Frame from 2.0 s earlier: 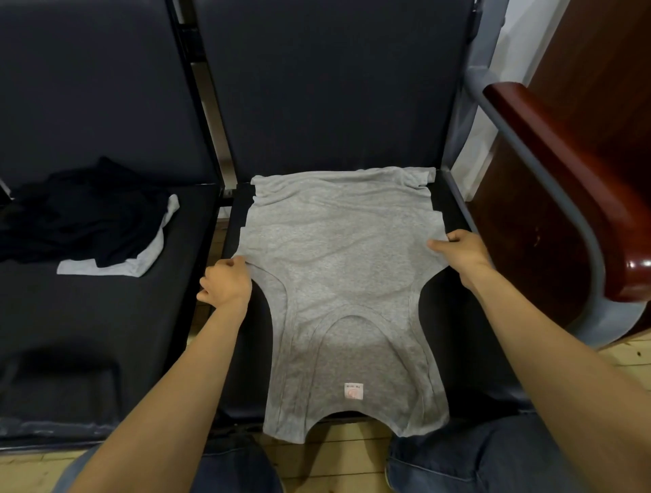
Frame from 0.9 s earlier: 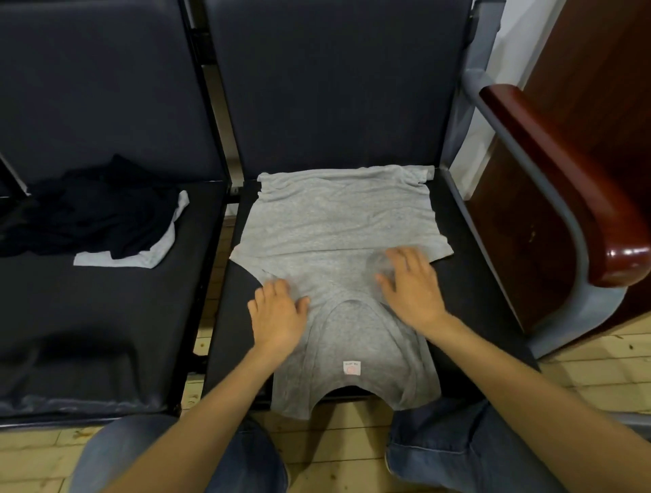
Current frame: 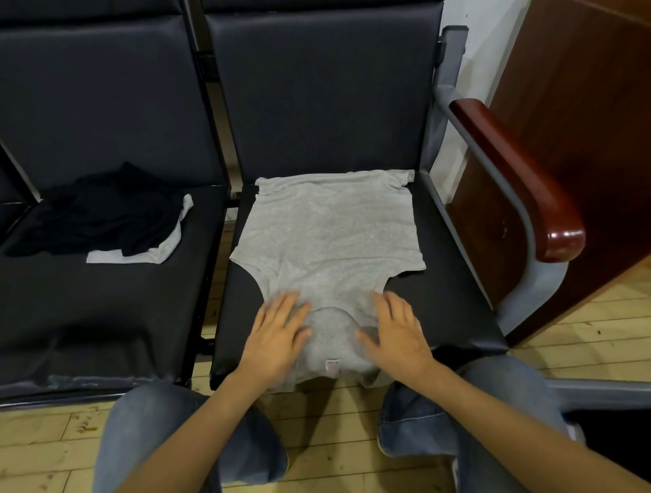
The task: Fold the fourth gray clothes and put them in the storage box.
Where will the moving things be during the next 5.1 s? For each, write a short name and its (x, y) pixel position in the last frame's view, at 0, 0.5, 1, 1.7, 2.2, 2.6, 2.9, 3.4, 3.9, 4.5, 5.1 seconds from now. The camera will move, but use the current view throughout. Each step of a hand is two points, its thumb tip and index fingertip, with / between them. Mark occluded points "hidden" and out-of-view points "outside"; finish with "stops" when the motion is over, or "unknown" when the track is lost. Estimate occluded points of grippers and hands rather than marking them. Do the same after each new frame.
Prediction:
gray tank top: (331, 264) (331, 276) (340, 307) (364, 298) (382, 352) (373, 367) (345, 273) (335, 285) (337, 270) (337, 268) (342, 278)
left hand: (312, 324)/(307, 298) (292, 351)/(268, 353) (277, 377)/(280, 372) (267, 354)/(275, 299) (251, 345)/(272, 332) (246, 284)/(260, 279) (264, 170)/(268, 178) (278, 200)/(264, 204) (249, 317)/(231, 317) (243, 299)/(237, 308) (257, 310)/(245, 290)
right hand: (350, 328)/(372, 291) (377, 336)/(385, 339) (401, 380)/(395, 349) (485, 295)/(475, 245) (561, 277)/(537, 271) (528, 229)/(502, 230) (408, 131)/(400, 138) (370, 184)/(382, 181) (424, 303)/(438, 285) (463, 278)/(457, 281) (448, 291)/(456, 284)

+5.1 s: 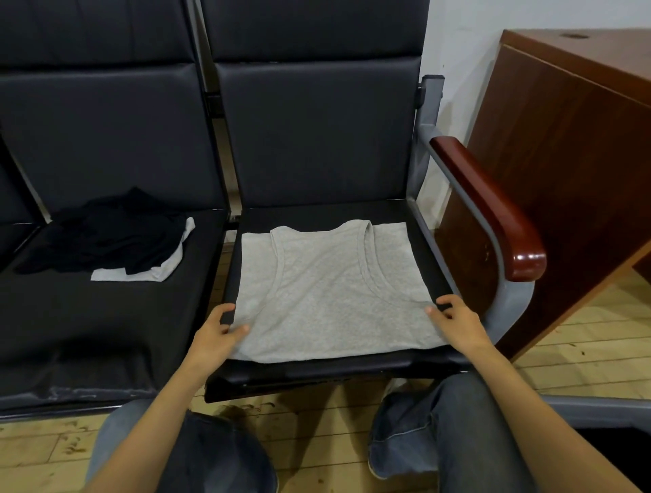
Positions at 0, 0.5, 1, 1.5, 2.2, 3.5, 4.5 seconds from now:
gray tank top: (331, 295) (327, 277) (331, 314) (328, 283) (324, 283) (340, 281) (351, 280)
left hand: (251, 323)/(241, 305) (222, 310)/(231, 302) (282, 309)/(274, 290) (296, 269)/(286, 249) (296, 319)/(293, 296) (326, 329)/(316, 306) (369, 324)/(367, 329)
right hand: (427, 308)/(435, 301) (440, 302)/(447, 290) (383, 300)/(385, 281) (355, 270)/(365, 248) (270, 242)/(275, 225) (309, 225)/(317, 220) (393, 240)/(388, 236)

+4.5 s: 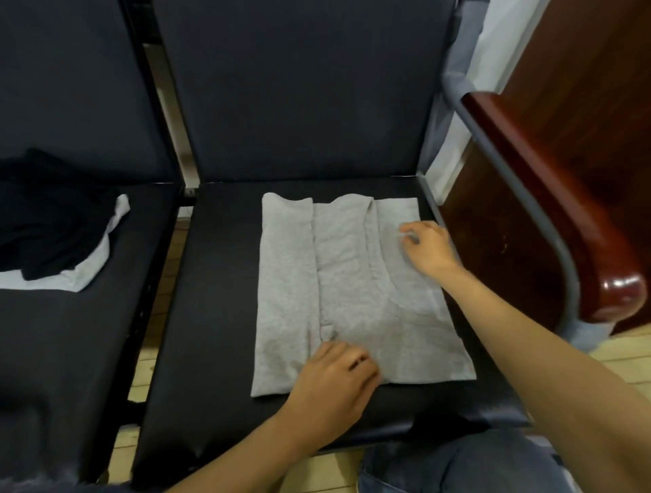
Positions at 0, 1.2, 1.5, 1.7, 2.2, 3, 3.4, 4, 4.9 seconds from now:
gray tank top: (351, 295) (321, 291) (318, 289) (318, 290) (321, 297) (328, 480) (317, 358) (311, 344) (341, 356)
left hand: (381, 374)/(376, 377) (335, 366)/(316, 341) (337, 365)/(324, 343) (345, 375)/(323, 354) (258, 404)/(263, 387) outside/(257, 485) (253, 295)/(267, 287) (300, 343)/(286, 329) (284, 344)/(267, 341)
right hand: (407, 236)/(400, 230) (306, 208)/(304, 200) (329, 282)/(334, 255) (341, 323)/(344, 288) (373, 403)/(371, 374) (428, 484)/(415, 468) (355, 300)/(347, 301) (326, 327)/(323, 308) (396, 326)/(407, 331)

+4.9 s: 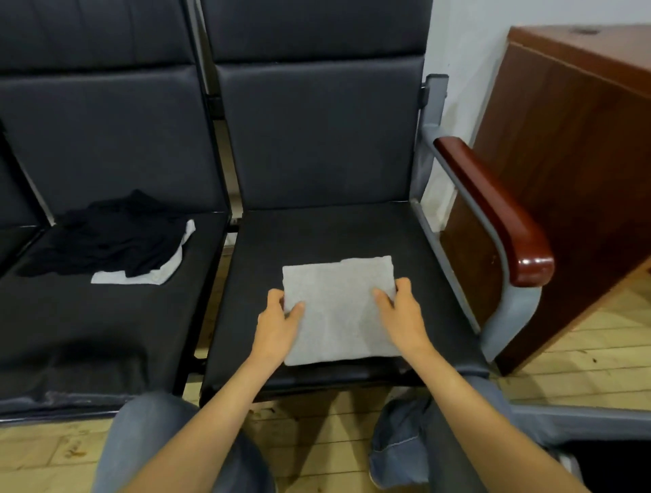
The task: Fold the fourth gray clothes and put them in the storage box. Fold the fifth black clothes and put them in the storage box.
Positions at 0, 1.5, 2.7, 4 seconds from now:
gray tank top: (340, 310) outside hidden hidden
black tank top: (112, 237) (112, 237) (112, 237) (175, 244)
crumpled light gray garment: (160, 274) hidden (163, 267) (152, 328)
left hand: (302, 301)/(291, 301) (514, 459)/(520, 455) (141, 279)/(141, 263) (134, 205)/(137, 210)
right hand: (377, 289)/(385, 293) outside (210, 260)/(202, 234) (194, 227)/(192, 206)

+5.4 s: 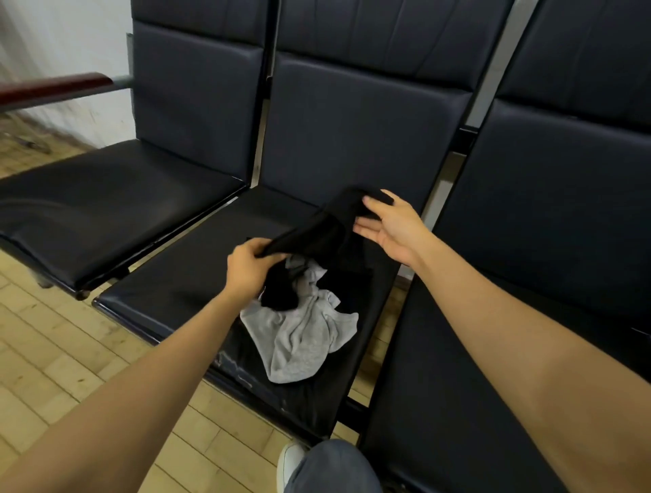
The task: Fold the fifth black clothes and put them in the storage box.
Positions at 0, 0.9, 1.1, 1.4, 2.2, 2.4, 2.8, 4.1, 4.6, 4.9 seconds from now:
black tank top: (323, 242) (639, 391) outside (617, 435) (536, 432) (530, 429) (562, 443) (528, 425) (518, 446) outside
left hand: (283, 255)/(277, 244) (563, 217)/(567, 223) (619, 189)/(643, 179) (508, 381)/(519, 356) (464, 391)/(450, 363) (463, 404)/(433, 382) (498, 408)/(489, 393) (475, 419)/(468, 365) (477, 418)/(465, 365) (470, 410)/(453, 375)
right hand: (360, 199)/(357, 190) outside outside outside (563, 457)/(566, 423) (562, 454)/(566, 422) (532, 458)/(540, 406) (565, 417)/(559, 409) (557, 440)/(568, 407) outside/(579, 457)

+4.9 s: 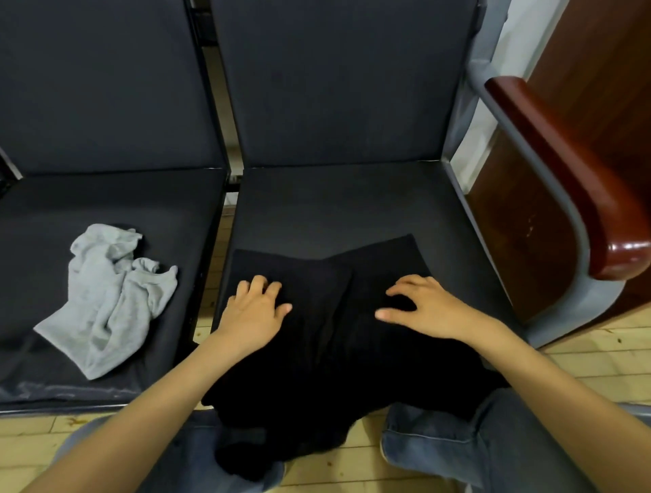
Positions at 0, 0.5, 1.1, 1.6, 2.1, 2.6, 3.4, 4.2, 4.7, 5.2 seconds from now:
black tank top: (334, 341) (339, 303) (356, 257) (359, 269) (354, 276) (350, 273) (371, 279) (352, 240) (358, 241) (356, 255)
left hand: (291, 297)/(278, 275) (283, 237)/(261, 220) (306, 213)/(309, 187) (301, 235)/(291, 211) (266, 240)/(244, 223) (240, 259)/(228, 255) (320, 283)/(301, 255) (331, 238)/(318, 224) (318, 347)/(311, 314) (280, 308)/(280, 301)
right hand: (377, 315)/(384, 285) (374, 242)/(387, 220) (398, 187)/(409, 172) (389, 236)/(396, 213) (370, 244)/(373, 222) (370, 267)/(384, 255) (452, 273)/(464, 273) (370, 232)/(378, 214) (385, 334)/(400, 303) (430, 310)/(424, 293)

